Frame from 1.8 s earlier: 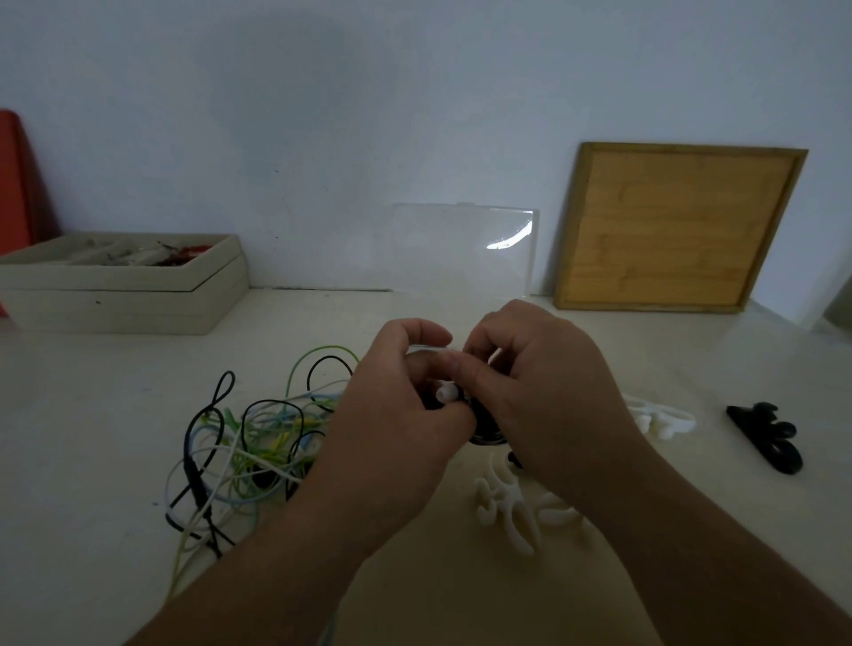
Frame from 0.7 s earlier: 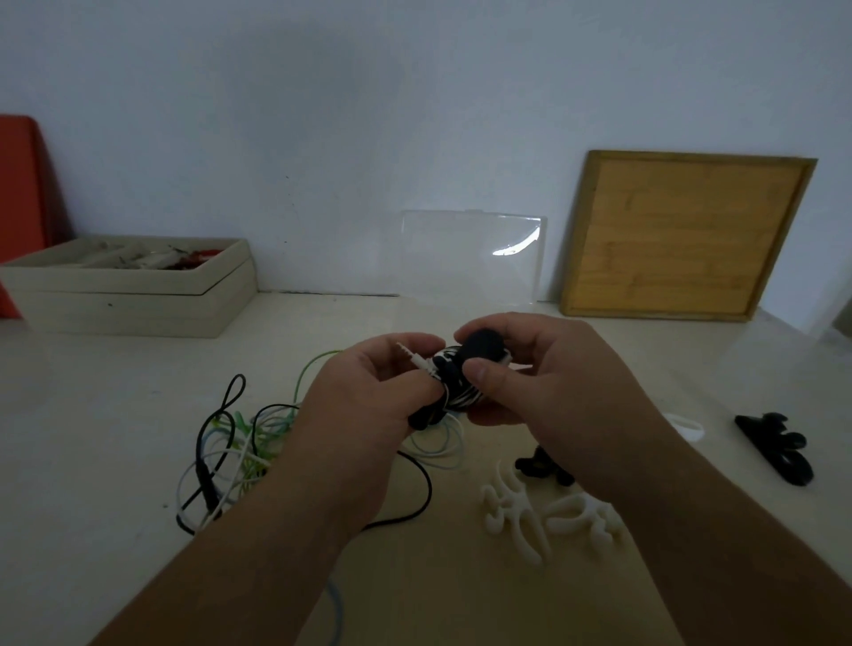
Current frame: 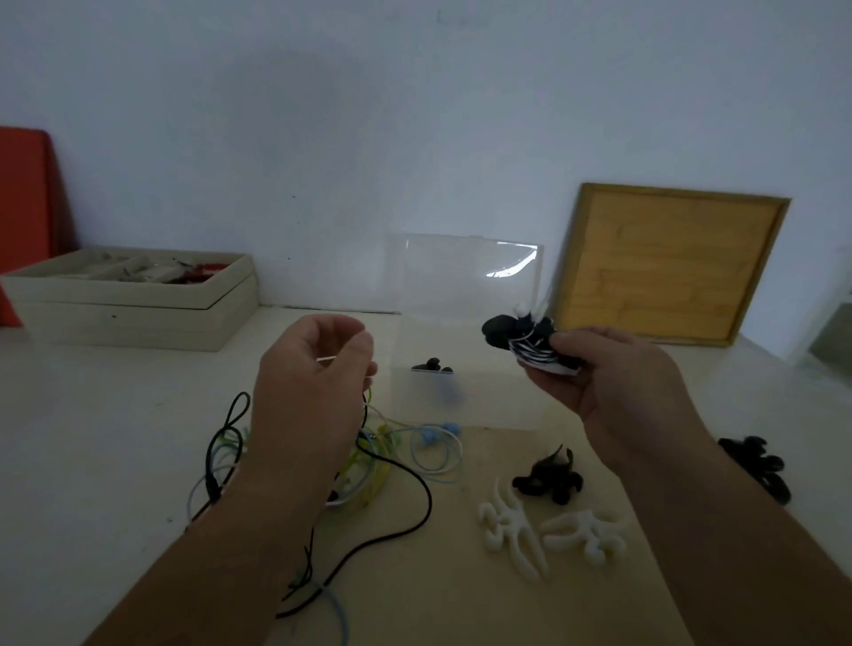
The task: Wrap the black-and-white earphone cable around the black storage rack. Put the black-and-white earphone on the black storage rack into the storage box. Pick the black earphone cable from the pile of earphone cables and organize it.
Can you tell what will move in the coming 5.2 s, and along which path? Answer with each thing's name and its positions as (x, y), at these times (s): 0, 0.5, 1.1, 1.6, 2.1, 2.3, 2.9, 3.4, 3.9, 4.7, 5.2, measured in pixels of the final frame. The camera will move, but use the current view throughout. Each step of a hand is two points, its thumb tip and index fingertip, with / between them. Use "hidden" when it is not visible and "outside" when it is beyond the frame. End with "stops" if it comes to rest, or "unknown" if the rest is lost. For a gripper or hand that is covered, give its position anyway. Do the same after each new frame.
black rack wound with black-and-white earphones: (535, 345) (471, 365) (464, 391) (459, 395) (451, 401) stops
black earphone cable: (399, 513) (399, 513) (399, 513) (399, 513) (399, 513) (399, 513) (333, 551) (419, 427) (483, 470) (482, 528) (495, 371)
tangle of green, blue and white earphones: (353, 466) (353, 466) (353, 466) (353, 466) (307, 512) (301, 502) (282, 502) (296, 488) (311, 506) (335, 528) (326, 507)
left hand: (360, 330)/(368, 328) (348, 330)/(356, 323) (342, 333)/(349, 321) (342, 338)/(362, 330) (374, 429)/(339, 450) (351, 413)/(350, 413) (368, 332)/(382, 370) (319, 414)/(327, 426) (370, 386)/(376, 372) (419, 474)/(374, 482) (345, 518)/(375, 455)
right hand: (551, 336)/(554, 338) (483, 345)/(504, 353) (470, 356)/(483, 360) (419, 428)/(407, 405) (391, 479)/(378, 482) (387, 465)/(389, 474) (331, 444)/(322, 447) (525, 321)/(522, 350) (565, 336)/(577, 359) (521, 344)/(547, 391) (520, 331)/(531, 380)

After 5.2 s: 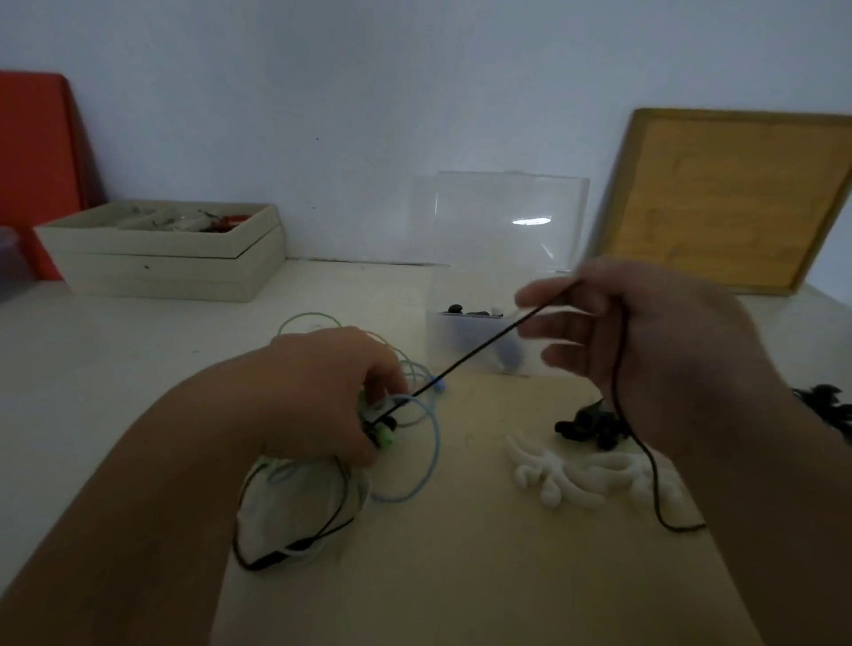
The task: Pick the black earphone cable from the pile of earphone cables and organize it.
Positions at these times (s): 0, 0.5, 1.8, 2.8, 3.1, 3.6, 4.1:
black earphone cable: (546, 304) (645, 358) (521, 352) (614, 314) (501, 431) (477, 412) (529, 327)
tangle of green, blue and white earphones: (366, 446) (360, 429) (354, 396) (346, 408) (354, 419) (356, 433) (360, 415)
left hand: (384, 459)/(413, 398) (402, 400)/(387, 400) (379, 363)/(334, 284) (376, 363)/(383, 352) (388, 378)/(416, 353) (416, 375)/(414, 355) (411, 355)/(392, 347)
right hand: (573, 263)/(587, 313) (778, 231)/(780, 265) (521, 305)/(494, 334) (686, 265)/(664, 282) (544, 329)/(545, 295) (424, 363)/(425, 397) (533, 272)/(534, 321)

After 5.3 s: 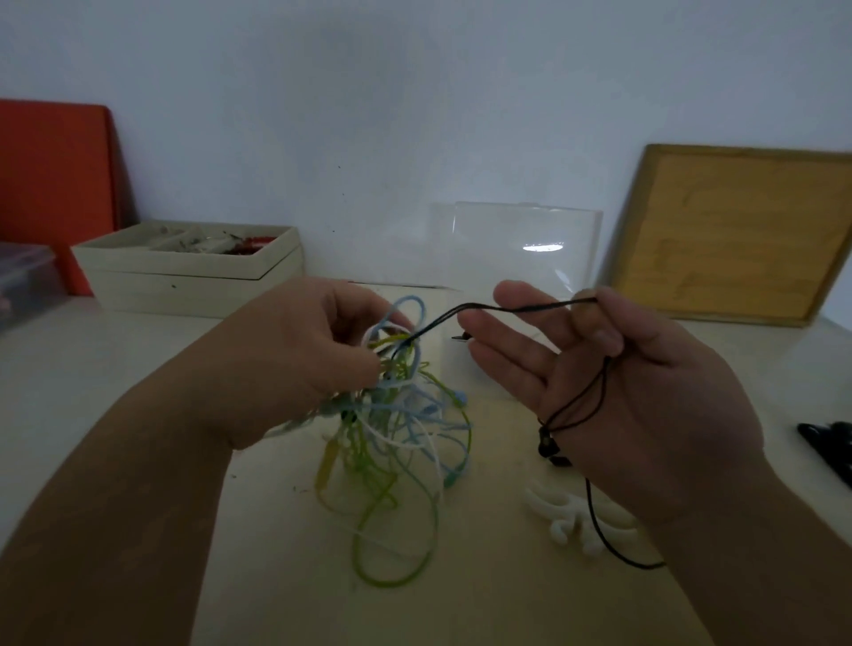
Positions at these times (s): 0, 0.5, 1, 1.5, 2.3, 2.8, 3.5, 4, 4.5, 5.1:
black earphone cable: (572, 360) (551, 457) (600, 433) (497, 439) (468, 426) (499, 452) (511, 486) (502, 477) (503, 474) (497, 482)
tangle of green, blue and white earphones: (389, 429) (390, 443) (399, 458) (408, 444) (391, 439) (391, 452) (399, 449) (412, 460) (420, 453) (425, 459)
left hand: (393, 369)/(421, 342) (421, 344)/(395, 357) (419, 349)/(411, 377) (419, 384)/(397, 394) (368, 348)/(386, 332) (428, 358)/(412, 352) (404, 358)/(413, 369) (407, 354)/(418, 369) (415, 379)/(432, 367) (430, 408)/(430, 404)
right hand: (558, 291)/(582, 335) (509, 350)/(521, 396) (423, 404)/(436, 435) (459, 328)/(445, 357) (424, 361)/(421, 394) (459, 363)/(434, 377) (443, 371)/(433, 374) (433, 379)/(452, 385) (444, 374)/(455, 379) (438, 379)/(448, 375)

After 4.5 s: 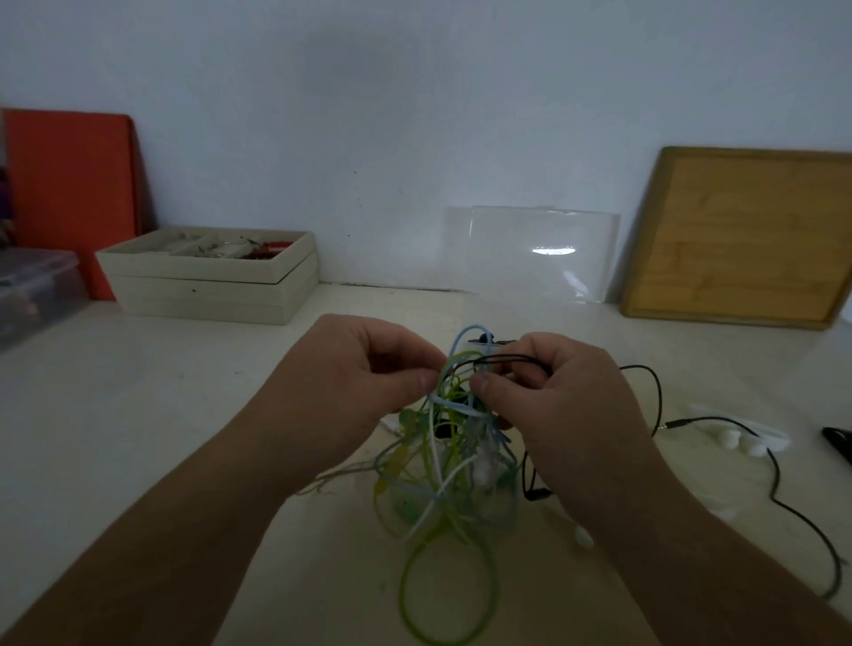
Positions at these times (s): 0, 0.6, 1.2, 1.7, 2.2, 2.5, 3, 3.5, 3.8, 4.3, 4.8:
black earphone cable: (530, 477) (524, 484) (519, 490) (527, 489) (528, 487) (522, 487) (526, 491) (540, 495) (537, 503) (530, 504) (525, 515)
tangle of green, blue and white earphones: (446, 456) (451, 461) (436, 454) (458, 457) (460, 455) (459, 458) (450, 458) (441, 470) (441, 474) (430, 476) (423, 492)
left hand: (440, 382)/(457, 370) (455, 410)/(456, 407) (413, 344)/(421, 377) (451, 365)/(456, 362) (455, 379)/(462, 365) (465, 377)/(465, 367) (430, 333)/(439, 359) (424, 365)/(452, 322) (449, 366)/(457, 354) (459, 324)/(442, 341) (460, 352)/(448, 363)
right hand: (468, 377)/(480, 382) (463, 382)/(473, 378) (458, 398)/(470, 398) (462, 372)/(471, 386) (477, 374)/(474, 379) (471, 373)/(471, 375) (456, 387)/(464, 380) (459, 407)/(465, 398) (485, 399)/(468, 398) (482, 358)/(485, 402) (455, 409)/(446, 420)

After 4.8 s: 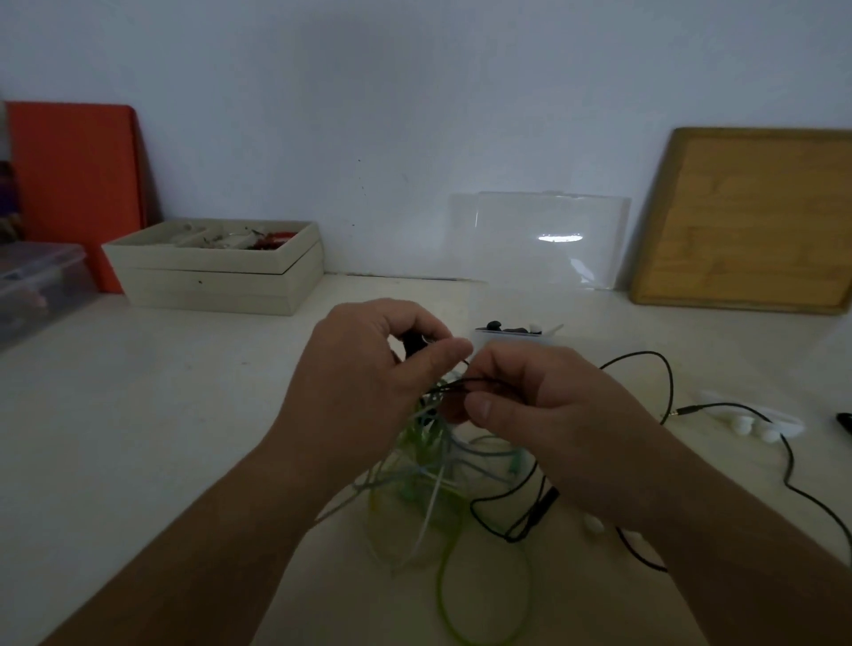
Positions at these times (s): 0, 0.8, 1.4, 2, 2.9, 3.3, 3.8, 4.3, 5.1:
black earphone cable: (535, 499) (548, 453) (556, 441) (532, 502) (533, 464) (549, 429) (531, 443) (531, 483) (524, 449)
tangle of green, blue and white earphones: (433, 477) (444, 470) (446, 464) (409, 447) (429, 471) (426, 457) (418, 458) (429, 462) (426, 463)
left hand: (468, 337)/(457, 349) (472, 386)/(460, 373) (456, 367)/(468, 352) (379, 312)/(385, 338) (464, 452)/(475, 367) (456, 408)/(454, 385) (426, 346)/(443, 370) (442, 353)/(455, 369) (440, 359)/(433, 368)
right hand: (463, 395)/(455, 406) (516, 316)/(518, 331) (565, 308)/(552, 319) (462, 449)/(469, 462) (526, 334)/(514, 336) (578, 294)/(578, 306) (547, 329)/(536, 346) (466, 377)/(493, 389) (496, 358)/(493, 375)

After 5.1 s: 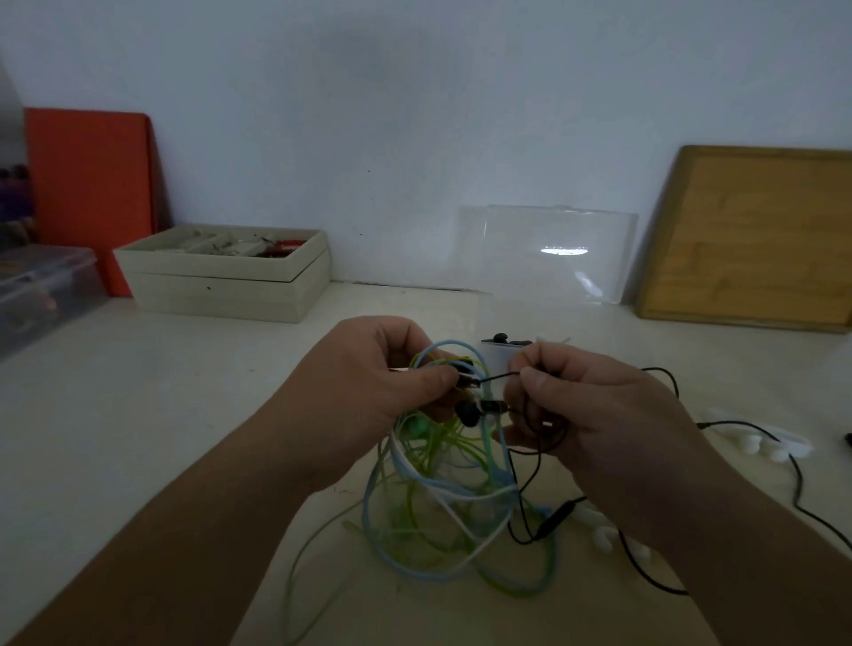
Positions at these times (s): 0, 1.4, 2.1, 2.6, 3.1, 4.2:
black earphone cable: (532, 466) (541, 429) (533, 492) (611, 473) (603, 518) (756, 370)
tangle of green, blue and white earphones: (437, 480) (430, 484) (444, 492) (369, 477) (389, 445) (389, 445)
left hand: (449, 373)/(442, 382) (493, 414)/(497, 395) (494, 370)/(510, 412) (403, 327)/(373, 402) (595, 467)/(587, 372) (523, 383)/(533, 404)
right hand: (505, 373)/(503, 391) (568, 325)/(568, 338) (490, 385)/(487, 405) (581, 341)/(576, 355) (552, 400)/(536, 389) outside/(754, 243)

